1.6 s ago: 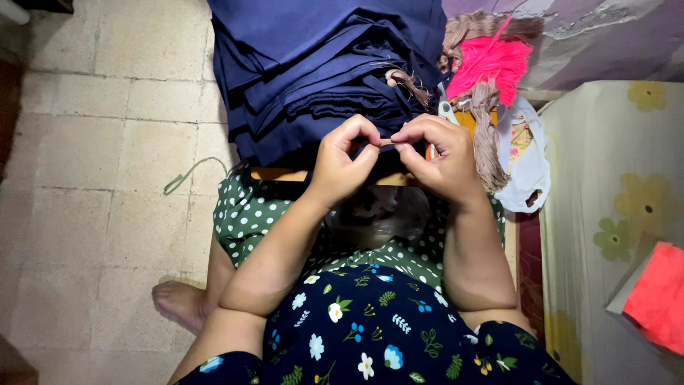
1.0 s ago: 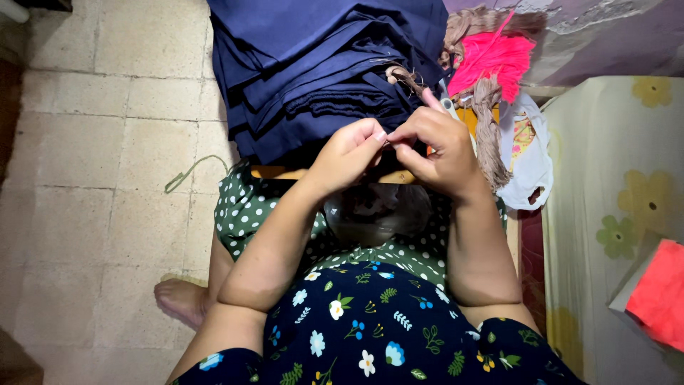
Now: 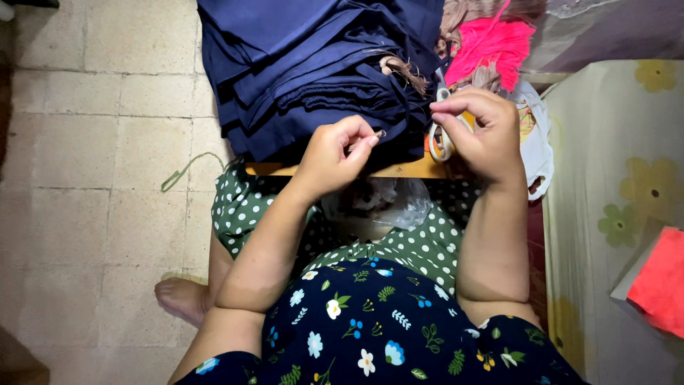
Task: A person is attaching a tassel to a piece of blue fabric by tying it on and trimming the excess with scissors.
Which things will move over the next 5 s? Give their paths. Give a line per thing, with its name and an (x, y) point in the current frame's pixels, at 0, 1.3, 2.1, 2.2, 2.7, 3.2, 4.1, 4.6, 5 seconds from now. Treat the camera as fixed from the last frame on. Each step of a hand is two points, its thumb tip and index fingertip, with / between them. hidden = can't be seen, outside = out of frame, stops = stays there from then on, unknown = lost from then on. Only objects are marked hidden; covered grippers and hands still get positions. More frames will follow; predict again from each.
beige thread tassel: (378, 136) (379, 135) (384, 131) (385, 138) (393, 149) (376, 127) (378, 126) (388, 139) (385, 131)
left hand: (371, 141)/(373, 146) (377, 135)/(374, 144) (384, 133)/(384, 138) (388, 144)/(390, 151) (384, 151)/(388, 158) (369, 126)/(372, 133) (373, 127)/(376, 135) (381, 137)/(384, 144) (386, 144)/(387, 146)
right hand: (432, 114)/(433, 110) (433, 113)/(432, 106) (395, 154)/(401, 158) (396, 146)/(404, 152) (393, 132)/(393, 132) (388, 145)/(377, 139) (387, 143)/(377, 155) (391, 140)/(382, 138) (407, 130)/(388, 127)

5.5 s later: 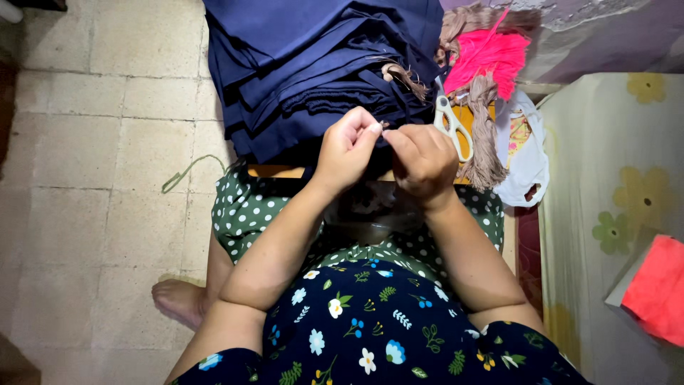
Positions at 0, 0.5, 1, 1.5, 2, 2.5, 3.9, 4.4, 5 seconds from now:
beige thread tassel: (383, 125) (375, 134) (382, 129) (380, 130) (389, 128) (371, 137) (367, 141) (389, 143) (387, 143)
left hand: (375, 126)/(379, 133) (370, 140)/(370, 115) (382, 132)/(376, 134) (375, 129)/(375, 136) (384, 126)/(390, 123) (386, 135)/(386, 143) (383, 141)/(380, 149) (381, 134)/(381, 142) (374, 125)/(372, 137)
right hand: (392, 137)/(384, 134) (393, 118)/(390, 122) (387, 118)/(385, 120) (385, 124)/(382, 128) (396, 125)/(390, 127) (397, 130)/(403, 128) (410, 119)/(410, 120) (397, 133)/(399, 135) (408, 124)/(411, 130)

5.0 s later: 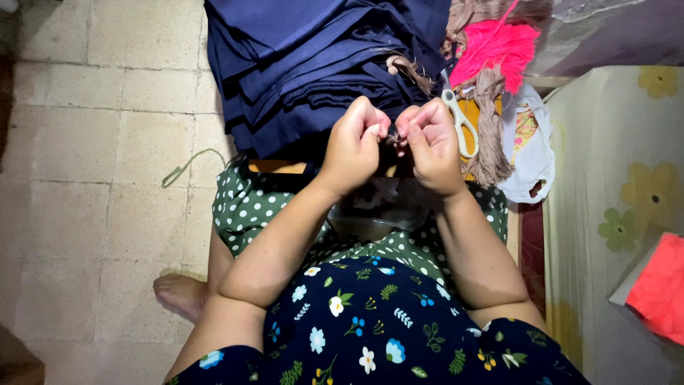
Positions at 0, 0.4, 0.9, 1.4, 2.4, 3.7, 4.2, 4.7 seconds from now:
beige thread tassel: (390, 139) (385, 142) (387, 140) (391, 141) (404, 135) (384, 146) stops
left hand: (376, 120)/(374, 133) (388, 127)/(393, 129) (382, 129)/(383, 131) (386, 135)/(386, 144) (386, 123)/(392, 137) (382, 133)/(387, 138) (385, 138)/(385, 143) (384, 135)/(390, 136)
right hand: (411, 119)/(415, 126) (398, 135)/(403, 140) (406, 122)/(406, 127) (413, 127)/(416, 134) (415, 114)/(417, 118) (391, 138)/(391, 130) (387, 142)/(390, 141) (398, 128)/(392, 131)

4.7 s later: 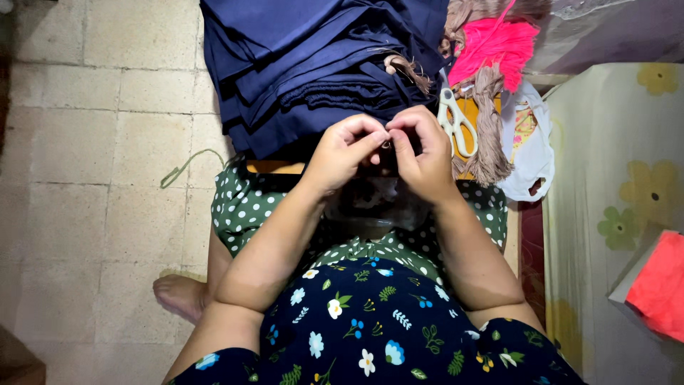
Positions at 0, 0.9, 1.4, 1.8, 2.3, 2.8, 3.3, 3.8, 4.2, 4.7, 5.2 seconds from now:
beige thread tassel: (386, 145) (387, 167) (385, 152) (401, 131) (420, 116) (440, 100) (438, 100) hidden hidden hidden (398, 130)
beige thread tassel: (406, 68) (406, 68) (406, 68) (406, 68) (422, 87) (421, 90) (419, 98) (430, 88) stops
navy fabric drawstring: hidden hidden hidden hidden hidden (393, 116) (379, 130) (382, 133) (384, 134) (383, 136) (369, 129)
left hand: (383, 133)/(389, 134) (380, 127)/(381, 133) (376, 123)/(375, 136) (388, 148)/(390, 128) (383, 127)/(384, 131) (382, 127)/(379, 124) (386, 131)/(378, 119) (387, 127)/(385, 129) (373, 144)/(378, 133) (374, 134)/(378, 141) (381, 129)/(383, 118)
right hand: (397, 126)/(391, 129) (398, 125)/(395, 128) (400, 119)/(405, 124) (430, 98)/(432, 99) (381, 132)/(383, 120) (435, 92)/(439, 88) (426, 102)/(428, 98) (388, 138)/(389, 125) (409, 120)/(394, 123) (389, 135)/(389, 133) (423, 116)/(422, 144)

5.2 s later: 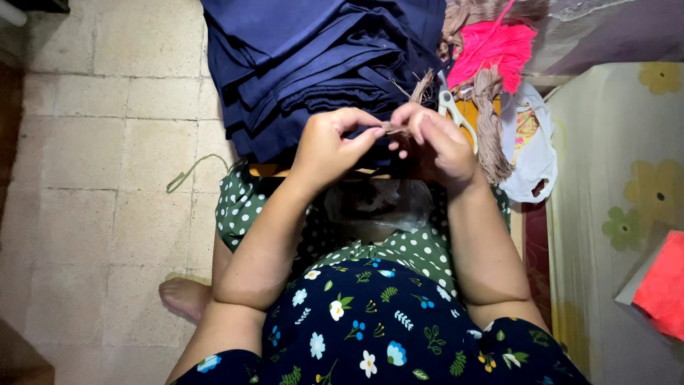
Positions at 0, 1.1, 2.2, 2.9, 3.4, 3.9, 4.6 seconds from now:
beige thread tassel: (398, 132) (391, 142) (409, 160) (388, 163) (375, 156) (381, 143) (381, 142)
navy fabric drawstring: (369, 130) hidden (385, 120) (387, 115) (391, 130) (389, 126) hidden
left hand: (381, 131)/(382, 120) (386, 145)/(385, 136) (377, 121)/(378, 104) (388, 125)/(402, 134) (377, 127)/(391, 146) (380, 141)/(387, 158) (377, 147)/(378, 160)
right hand: (422, 117)/(422, 145) (384, 152)/(391, 137) (392, 132)/(387, 132) (411, 124)/(397, 108) (401, 115)/(390, 118) (399, 125)/(384, 114) (386, 138)/(385, 138)

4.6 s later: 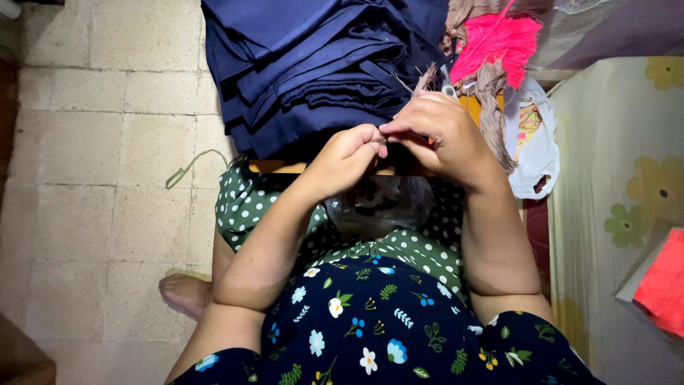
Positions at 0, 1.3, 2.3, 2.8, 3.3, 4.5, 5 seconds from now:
left hand: (376, 143)/(378, 157) (382, 142)/(382, 147) (382, 138)/(384, 151) (381, 139)/(382, 144) (377, 132)/(385, 139) stops

